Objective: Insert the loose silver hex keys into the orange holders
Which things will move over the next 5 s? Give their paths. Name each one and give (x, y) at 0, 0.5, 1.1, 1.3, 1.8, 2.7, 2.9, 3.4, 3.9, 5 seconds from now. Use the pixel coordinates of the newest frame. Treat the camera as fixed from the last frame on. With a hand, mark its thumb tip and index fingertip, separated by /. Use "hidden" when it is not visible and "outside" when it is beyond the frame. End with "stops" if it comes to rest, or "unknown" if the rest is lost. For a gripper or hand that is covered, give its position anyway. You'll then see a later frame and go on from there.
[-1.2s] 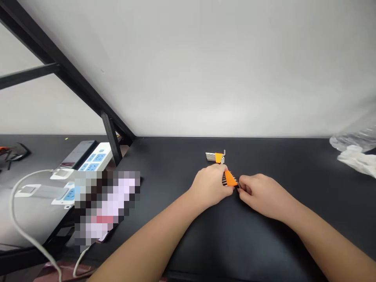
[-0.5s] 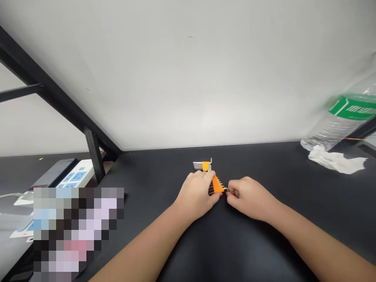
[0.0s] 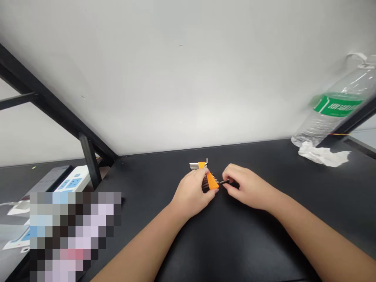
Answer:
medium silver hex key: hidden hidden hidden hidden (221, 177) (221, 173) (229, 173) (227, 180) hidden hidden
left hand: (214, 189)/(211, 175) (211, 184)/(209, 170) (212, 184)/(210, 172) (212, 184)/(210, 171) (214, 186)/(212, 174) (212, 184)/(209, 170) (212, 184)/(209, 171) (214, 186)/(211, 174) (216, 187)/(214, 176) (221, 191)/(219, 181)
right hand: (229, 185)/(229, 184) (230, 179)/(226, 178) (238, 183)/(233, 183) (236, 183)/(230, 183) (228, 182)/(225, 181) (230, 173)/(225, 174) (238, 171)/(232, 172) (238, 184)/(233, 184) (227, 181)/(223, 180) (223, 179)/(217, 178)

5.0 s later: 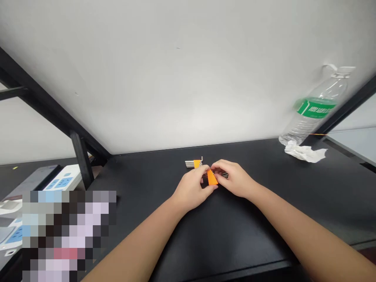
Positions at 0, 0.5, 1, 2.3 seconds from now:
orange triangular hex key holder: (212, 178) (213, 178) (211, 176) (206, 173)
bunch of small silver hex keys: (216, 172) (219, 176) (221, 171) (223, 169)
left hand: (215, 185)/(214, 176) (215, 186)/(215, 178) (212, 182)/(213, 169) (208, 180)/(207, 166)
right hand: (217, 174)/(211, 174) (218, 176)/(217, 179) (224, 171)/(226, 173) (228, 164)/(229, 169)

